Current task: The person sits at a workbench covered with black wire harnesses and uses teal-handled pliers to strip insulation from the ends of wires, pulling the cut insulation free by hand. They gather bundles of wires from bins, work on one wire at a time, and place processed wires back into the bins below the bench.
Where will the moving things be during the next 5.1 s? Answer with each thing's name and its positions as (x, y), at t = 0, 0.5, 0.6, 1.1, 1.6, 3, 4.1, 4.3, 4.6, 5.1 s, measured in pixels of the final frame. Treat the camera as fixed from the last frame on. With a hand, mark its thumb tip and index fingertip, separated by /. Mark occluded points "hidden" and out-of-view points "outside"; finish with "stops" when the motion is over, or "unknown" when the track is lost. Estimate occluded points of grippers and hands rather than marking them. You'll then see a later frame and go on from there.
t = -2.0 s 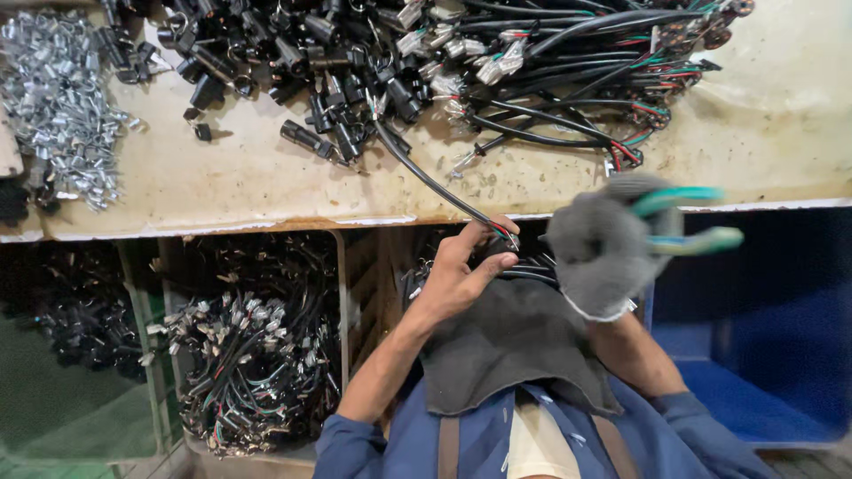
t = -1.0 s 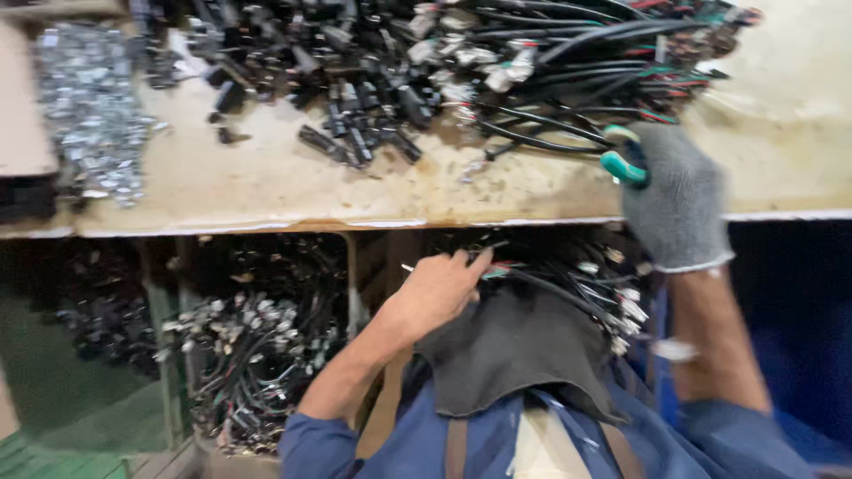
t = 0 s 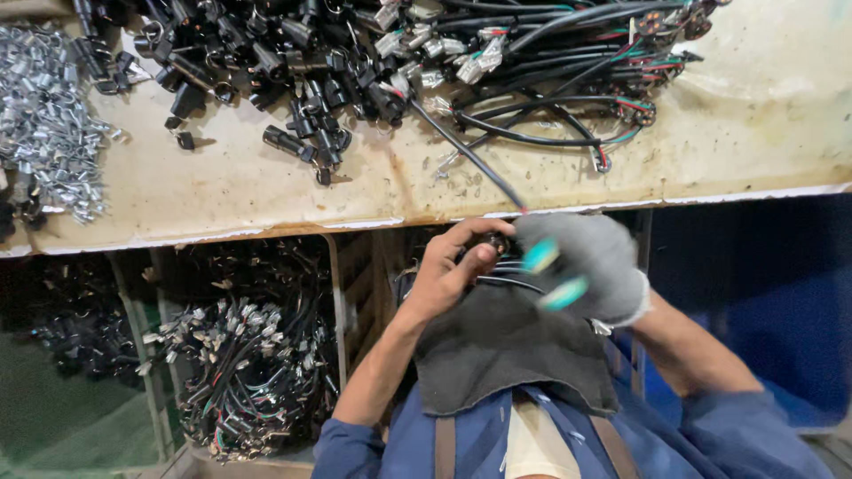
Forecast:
teal-handled pliers: (549, 271) (628, 234) (628, 233) (627, 115) (679, 174) (519, 263) (585, 153) (583, 159) (582, 161) (596, 137)
black wire harness: (466, 152) (437, 171) (432, 168) (545, 278) hidden hidden hidden hidden hidden hidden
black ignition lock barrel: (493, 245) (493, 263) (485, 262) hidden hidden hidden hidden hidden hidden hidden
black wire harness: (532, 140) (532, 140) (532, 140) (532, 140) (532, 140) (418, 198) hidden hidden hidden hidden
black ignition lock barrel: hidden hidden hidden hidden (346, 117) (476, 253) hidden hidden hidden hidden
left hand: (489, 250)/(502, 231) (492, 265)/(493, 242) (495, 267)/(493, 236) (470, 263)/(471, 233) (365, 105)/(360, 71) (496, 246)/(499, 225) (448, 193)/(452, 171) (405, 279)/(413, 259) (386, 276)/(377, 260) (328, 177)/(313, 156)
right hand: (533, 236)/(526, 219) (559, 236)/(560, 258) (562, 239)/(562, 249) (616, 119)/(639, 109) (627, 170)/(637, 157) (507, 252)/(506, 239) (586, 147)/(589, 136) (587, 150)/(592, 140) (584, 153)/(590, 141) (590, 143)/(597, 120)

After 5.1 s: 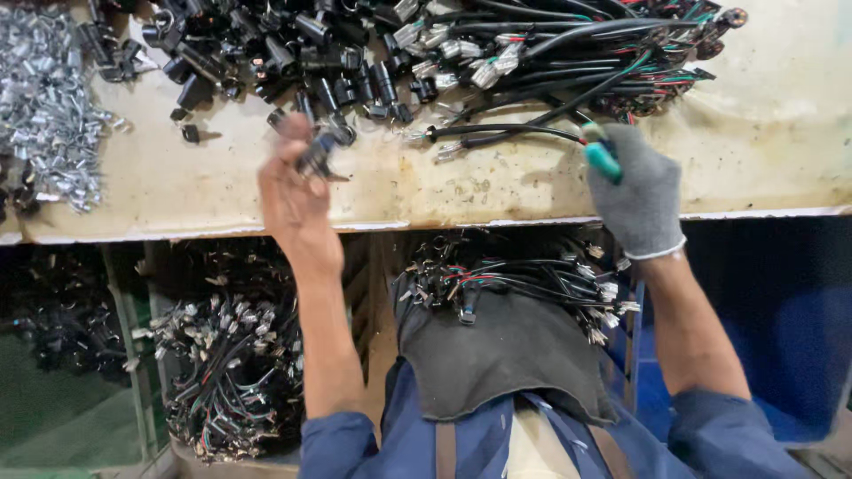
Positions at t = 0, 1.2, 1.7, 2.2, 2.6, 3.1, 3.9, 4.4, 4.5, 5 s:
teal-handled pliers: (602, 149) (599, 259) (545, 247) (648, 261) (588, 161) (563, 197) (541, 216) (572, 201) (558, 267) (528, 260)
black wire harness: (509, 128) (485, 170) (428, 193) (432, 218) (482, 195) hidden hidden hidden hidden hidden
black ignition lock barrel: (317, 150) (481, 245) (488, 254) (494, 272) hidden hidden hidden hidden hidden hidden
black wire harness: (566, 109) (566, 109) (566, 109) (566, 109) (566, 109) (473, 161) (470, 145) (448, 165) (430, 201) (417, 230)
black ignition lock barrel: hidden (286, 127) (286, 127) (286, 127) (286, 127) (331, 158) (404, 209) (457, 239) (470, 249) (480, 252)
left hand: (334, 177)/(320, 155) (476, 249)/(487, 229) (492, 258)/(490, 233) (491, 269)/(498, 251) (484, 293)/(500, 238) (336, 167)/(290, 129) (399, 224)/(411, 193) (455, 244)/(465, 230) (470, 254)/(479, 234) (486, 258)/(486, 237)
right hand: (596, 155)/(604, 133) (534, 254)/(539, 243) (510, 243)/(515, 234) (576, 256)/(581, 249) (550, 159)/(556, 145) (594, 177)/(575, 149) (556, 204)/(549, 193) (531, 218)/(534, 203) (517, 254)/(513, 243) (504, 247)/(505, 223)

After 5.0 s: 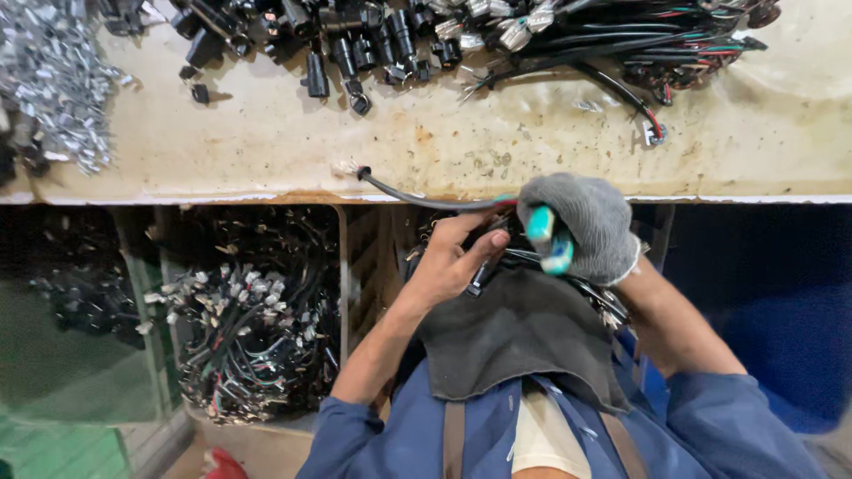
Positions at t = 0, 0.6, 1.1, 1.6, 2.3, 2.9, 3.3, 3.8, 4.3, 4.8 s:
teal-handled pliers: (547, 239) (697, 229) (620, 144) outside (541, 74) (557, 152) (570, 138) (554, 162) (530, 238) (655, 189)
black wire harness: (433, 204) (420, 209) (438, 211) (548, 295) (548, 295) (548, 295) (548, 295) (548, 295) hidden hidden
black wire harness: hidden hidden hidden hidden hidden (559, 74) (560, 75) (552, 77) (526, 106) (529, 111)
black ignition lock barrel: hidden hidden hidden hidden (275, 60) (298, 127) (374, 177) (439, 194) (504, 210) (521, 204)
left hand: (502, 236)/(502, 214) (501, 238)/(509, 222) (508, 267)/(522, 213) (361, 112)/(363, 83) (313, 88)/(295, 39) (304, 128)/(270, 101) (351, 183)/(371, 152) (451, 207)/(451, 182) (526, 203)/(533, 191) (523, 208)/(528, 187)
right hand: (522, 225)/(525, 200) (602, 213)/(596, 235) (580, 151)/(585, 134) outside (553, 89)/(555, 57) (582, 144)/(586, 124) (555, 164)/(583, 128) (565, 170)/(567, 151) (527, 227)/(532, 203) (592, 186)/(604, 190)

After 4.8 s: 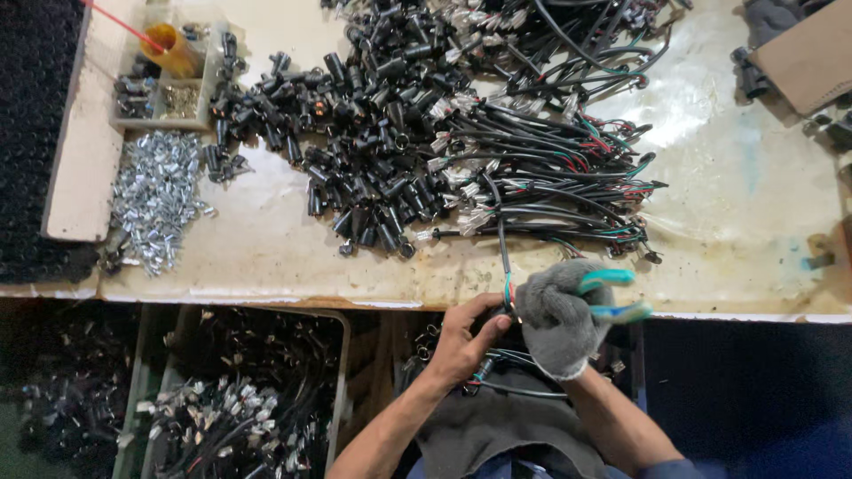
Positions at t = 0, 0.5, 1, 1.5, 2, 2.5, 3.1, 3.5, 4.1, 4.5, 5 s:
teal-handled pliers: (599, 297) (512, 201) (538, 223) (515, 259) (585, 235) (549, 294) (562, 284) (604, 280) (570, 315) (595, 294) (619, 291)
black wire harness: (503, 242) (526, 272) (580, 408) hidden hidden hidden hidden hidden hidden hidden hidden
black ignition lock barrel: (503, 317) (520, 363) hidden hidden hidden hidden hidden hidden hidden hidden hidden
black wire harness: hidden hidden hidden hidden (508, 252) (498, 265) (507, 248) (513, 249) (449, 275) (441, 284) (453, 299)
black ignition lock barrel: hidden hidden hidden hidden (341, 225) (330, 240) (472, 335) (476, 337) (487, 333) (480, 338) (498, 361)
left hand: (505, 319)/(509, 303) (525, 373)/(537, 311) (431, 317)/(420, 296) (356, 252)/(342, 230) (364, 253)/(345, 227) (347, 246)/(330, 221) (475, 336)/(480, 339) (483, 346)/(482, 327) (498, 342)/(494, 323) (491, 345)/(489, 326) (509, 369)/(512, 343)
right hand: (552, 294)/(562, 298) (507, 201)/(520, 184) (556, 226)/(555, 203) (532, 259)/(526, 236) (596, 250)/(598, 224) (559, 298)/(561, 280) (552, 288)/(564, 254) (559, 294)/(568, 267) (538, 309)/(535, 298) (551, 303)/(552, 295) (590, 313)/(588, 306)

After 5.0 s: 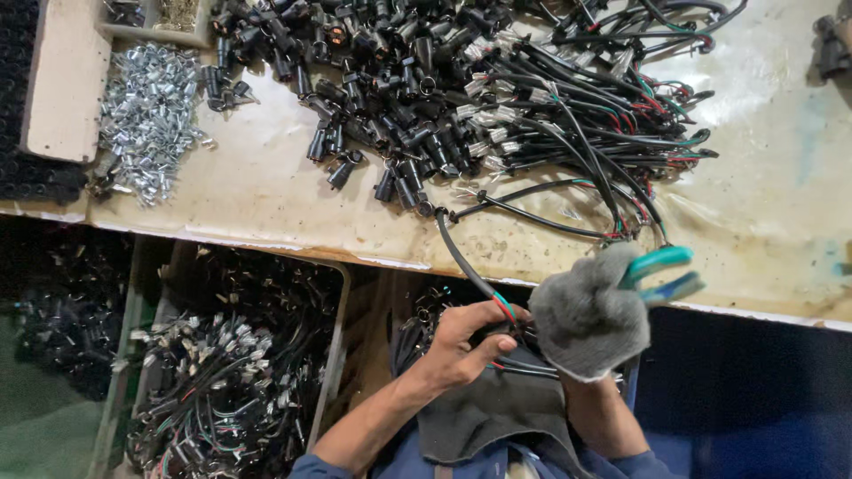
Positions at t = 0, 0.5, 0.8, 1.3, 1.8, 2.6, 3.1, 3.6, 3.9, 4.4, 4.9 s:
teal-handled pliers: (648, 278) (581, 220) (557, 237) (563, 237) (563, 235) (549, 236) (586, 272) (608, 259) (612, 265) (611, 304) (599, 324)
black wire harness: (466, 266) (543, 391) hidden hidden hidden hidden hidden hidden hidden hidden hidden
black wire harness: hidden (522, 213) (523, 208) (524, 206) (526, 205) (508, 205) (527, 212) (537, 218) (549, 212) (515, 225) (500, 229)
black ignition lock barrel: hidden hidden hidden hidden hidden hidden (355, 135) (449, 245) (482, 308) (529, 301) (529, 293)
black wire harness: hidden hidden hidden hidden hidden hidden (593, 159) (593, 159) (593, 159) (575, 184) (571, 190)
left hand: (514, 342)/(520, 317) (481, 341)/(499, 295) (337, 46)/outside (329, 45)/(304, 24) (392, 71)/(375, 51) (319, 43)/(315, 9) (377, 128)/(371, 114) (440, 259)/(453, 226) (482, 307)/(494, 305) (543, 311)/(547, 286) (540, 294)/(541, 295)
right hand: (612, 298)/(610, 289) (580, 225)/(585, 204) (569, 239)/(569, 212) (572, 242)/(574, 213) (569, 245)/(573, 211) (561, 243)/(566, 215) (585, 246)/(593, 235) (621, 271)/(625, 240) (625, 268)/(624, 243) (587, 287)/(602, 281) (561, 315)/(575, 297)

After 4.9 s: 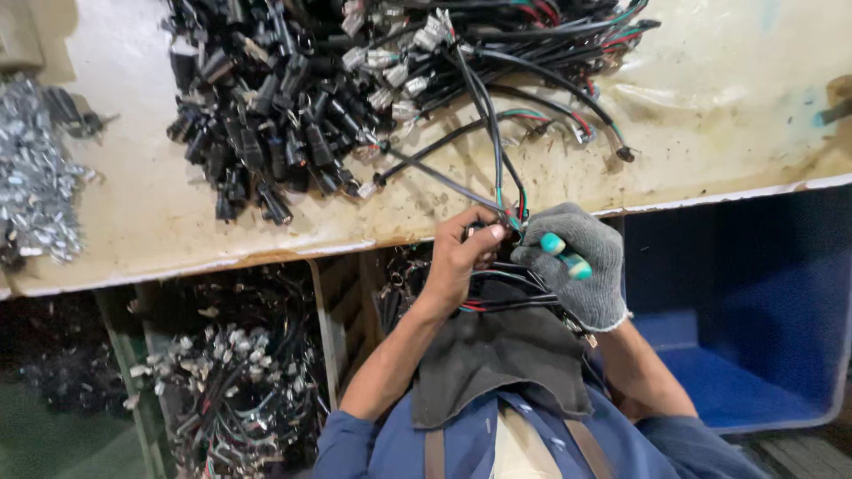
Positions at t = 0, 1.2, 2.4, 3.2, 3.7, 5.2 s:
teal-handled pliers: (562, 254) (541, 239) (535, 193) (480, 211) (494, 208) (545, 221)
black wire harness: (439, 177) (460, 173) (564, 332) hidden hidden hidden
black ignition lock barrel: (490, 234) (478, 259) hidden hidden hidden hidden
black wire harness: (490, 122) (496, 112) (496, 112) (494, 121) (501, 118) (380, 184)
black ignition lock barrel: hidden hidden hidden (343, 152) (413, 239) (426, 233)
left hand: (502, 233)/(504, 233) (490, 267)/(488, 238) (469, 302)/(499, 260) (361, 144)/(316, 118) (432, 246)/(405, 215) (426, 236)/(433, 209)
right hand: (522, 253)/(531, 233) (500, 259)/(500, 252) (527, 203)/(541, 176) (487, 209)/(494, 198) (493, 211)/(503, 185) (491, 221)/(496, 209)

